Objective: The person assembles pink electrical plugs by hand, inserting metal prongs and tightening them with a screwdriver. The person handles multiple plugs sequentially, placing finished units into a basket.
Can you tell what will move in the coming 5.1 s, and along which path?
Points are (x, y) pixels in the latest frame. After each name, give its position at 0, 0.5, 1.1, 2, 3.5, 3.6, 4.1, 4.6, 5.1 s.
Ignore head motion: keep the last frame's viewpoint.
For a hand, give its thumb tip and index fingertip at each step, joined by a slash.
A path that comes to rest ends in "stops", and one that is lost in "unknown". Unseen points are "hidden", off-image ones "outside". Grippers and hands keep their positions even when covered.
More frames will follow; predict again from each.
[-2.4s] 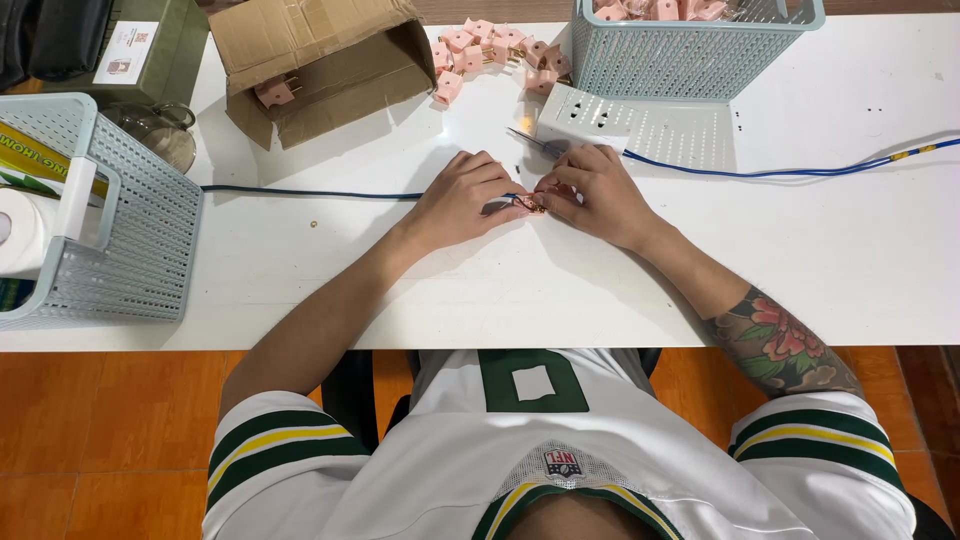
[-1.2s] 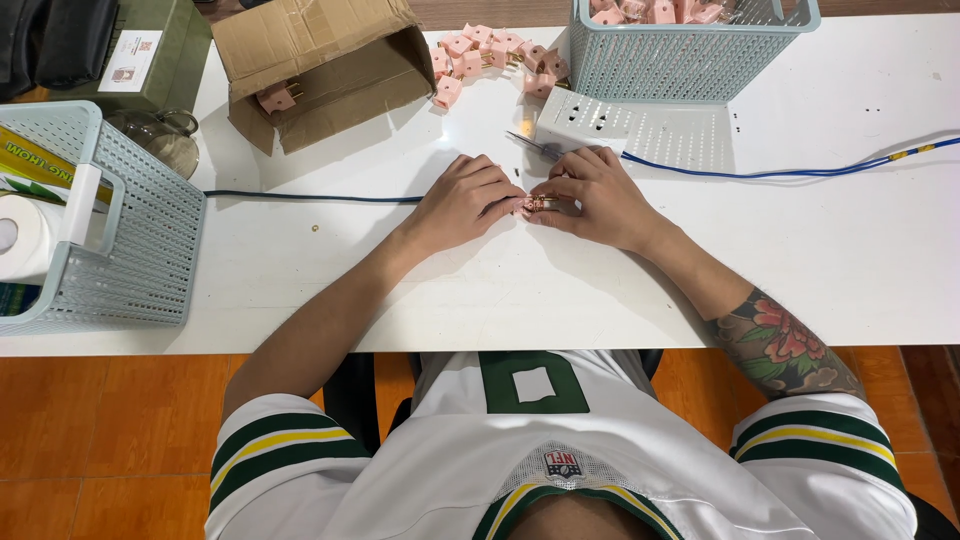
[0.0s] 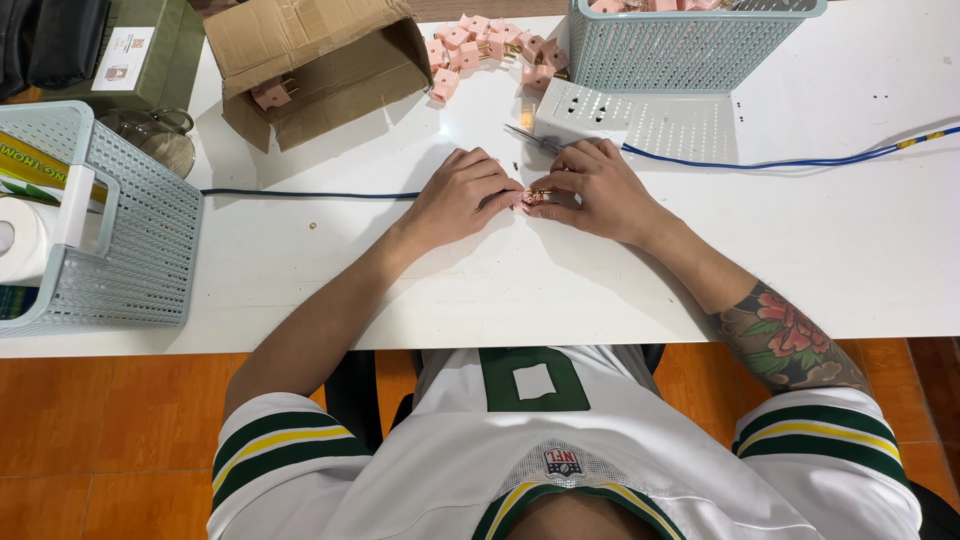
left hand: (520, 197)/(516, 190) (524, 209)/(521, 191) (521, 199)/(518, 190) (516, 191)/(515, 188) (493, 182)/(502, 160) (497, 183)/(505, 164) (522, 218)/(517, 192) (520, 216)/(521, 195) (518, 210)/(525, 192)

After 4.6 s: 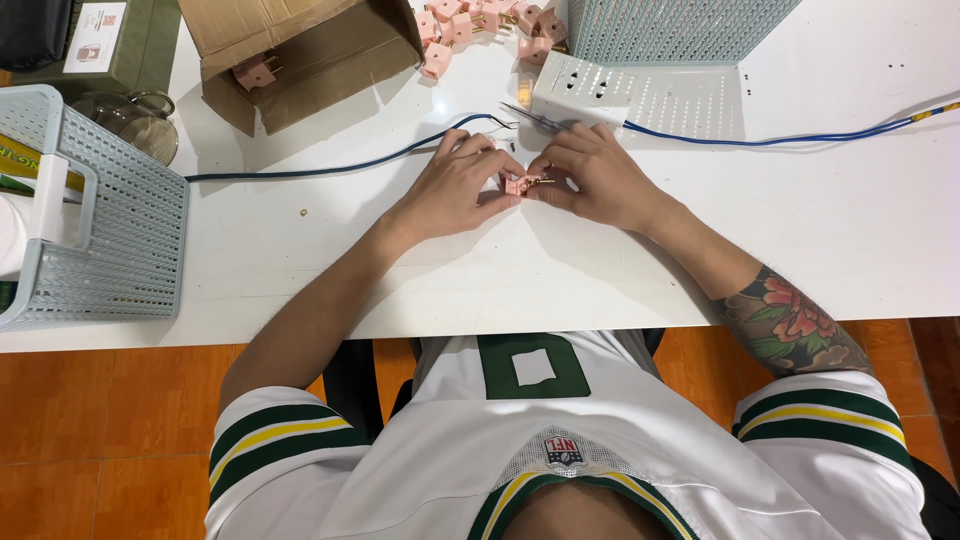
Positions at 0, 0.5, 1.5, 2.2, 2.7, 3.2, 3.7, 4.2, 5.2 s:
left hand: (517, 199)/(518, 176) (515, 192)/(523, 174) (515, 179)/(519, 175) (497, 189)/(495, 182) (519, 192)/(527, 185) (489, 181)/(488, 173) (500, 174)/(490, 173) (533, 167)/(534, 165) (528, 160)/(536, 149)
right hand: (530, 194)/(533, 172) (529, 192)/(534, 173) (523, 193)/(537, 165) (538, 207)/(535, 169) (541, 201)/(548, 189) (541, 195)/(547, 186) (544, 174)/(547, 161) (537, 171)/(544, 159) (540, 162)/(542, 155)

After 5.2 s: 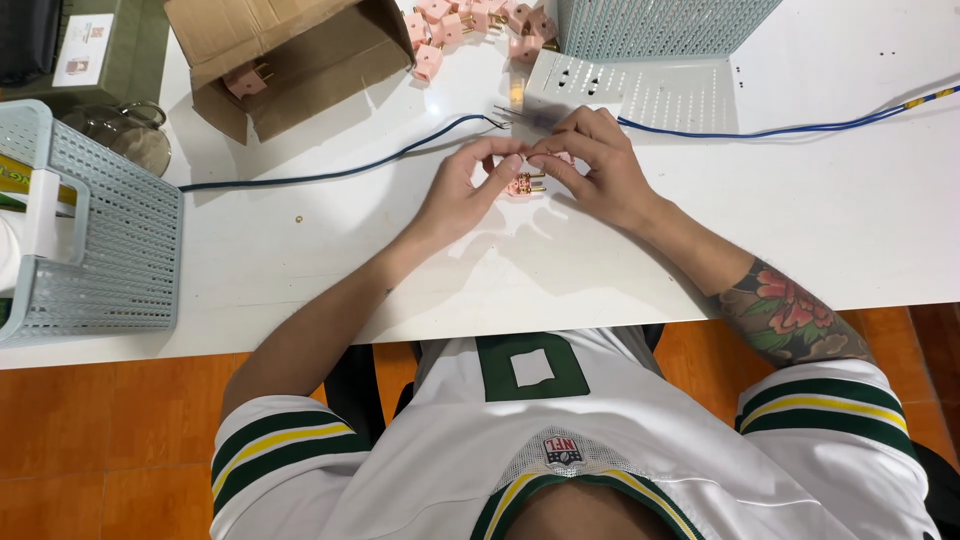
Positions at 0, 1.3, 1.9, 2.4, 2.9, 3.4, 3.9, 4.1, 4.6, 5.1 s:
left hand: (520, 157)/(528, 145) (506, 196)/(514, 160) stops
right hand: (532, 158)/(534, 151) (521, 190)/(530, 179) (524, 188)/(528, 179) (522, 184)/(533, 174) (520, 185)/(532, 174) (519, 185)/(534, 173) (518, 185)/(533, 174) stops

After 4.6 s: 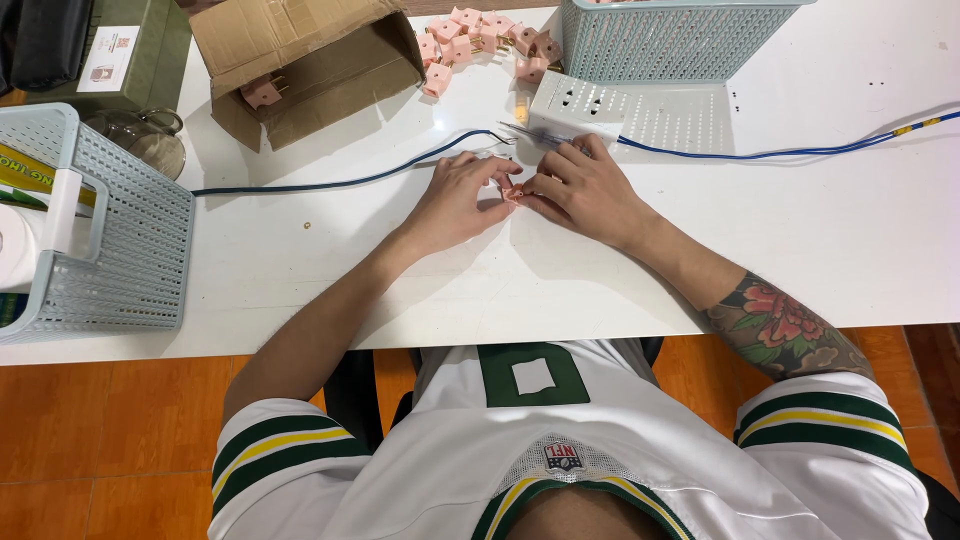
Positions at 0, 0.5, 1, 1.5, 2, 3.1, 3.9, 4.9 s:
right hand: (519, 200)/(536, 190) (517, 202)/(538, 189) (539, 189)/(535, 178) (527, 197)/(534, 187) stops

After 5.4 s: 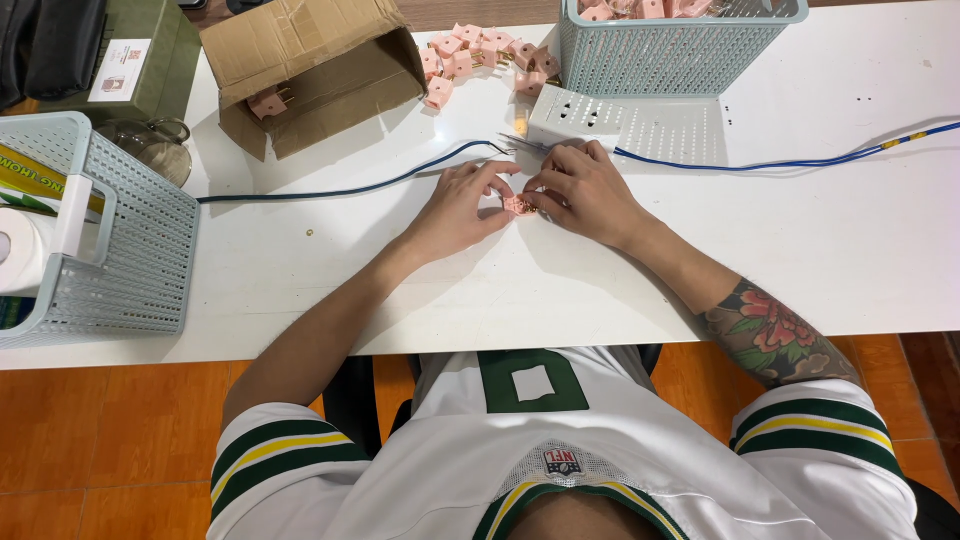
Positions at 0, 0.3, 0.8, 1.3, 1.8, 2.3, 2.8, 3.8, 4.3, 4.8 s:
left hand: (509, 216)/(518, 172) (510, 217)/(519, 172) (477, 173)/(489, 157) (485, 178)/(486, 166) (523, 203)/(523, 184) (528, 208)/(524, 190) (529, 211)/(527, 194) (525, 210)/(524, 192) (522, 213)/(524, 191) (526, 218)/(518, 208)
right hand: (526, 197)/(533, 189) (525, 193)/(538, 184) (551, 179)/(549, 161) (555, 171)/(554, 164) (534, 212)/(541, 184) (535, 217)/(542, 193) (533, 219)/(541, 193) (531, 218)/(540, 194) (550, 180)/(562, 152) (565, 164)/(582, 162)

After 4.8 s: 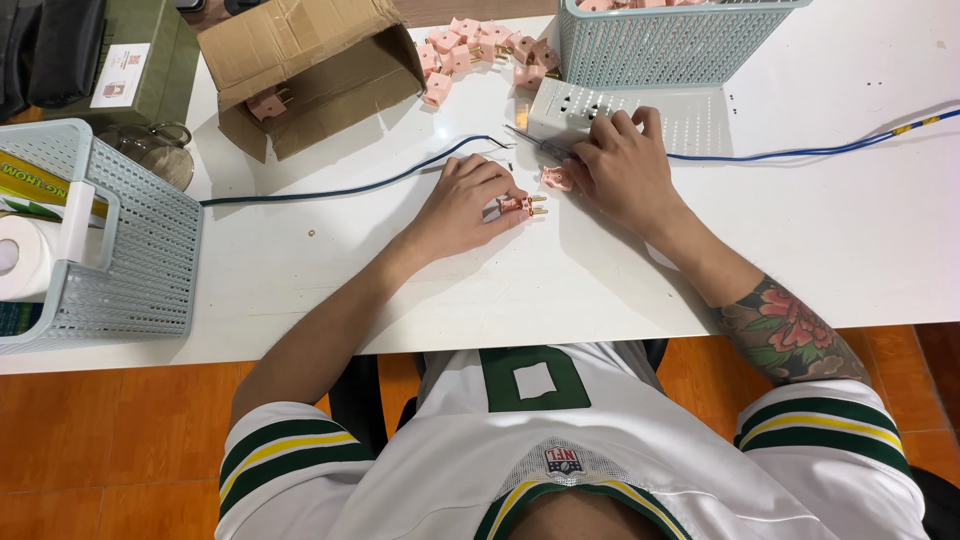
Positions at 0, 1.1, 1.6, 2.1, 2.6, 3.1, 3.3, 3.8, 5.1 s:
clear-handled screwdriver: (547, 145) (556, 168) (555, 174) (549, 175) (550, 175) (551, 177) (550, 174) (539, 179) (535, 178)
right hand: (565, 158)/(583, 156) (577, 158)/(557, 141) (568, 166)/(542, 141) (558, 173)/(543, 138) (558, 170)/(550, 147) (555, 174)/(545, 145) (555, 174)/(545, 145) (543, 173)/(531, 143) (536, 173)/(520, 145)

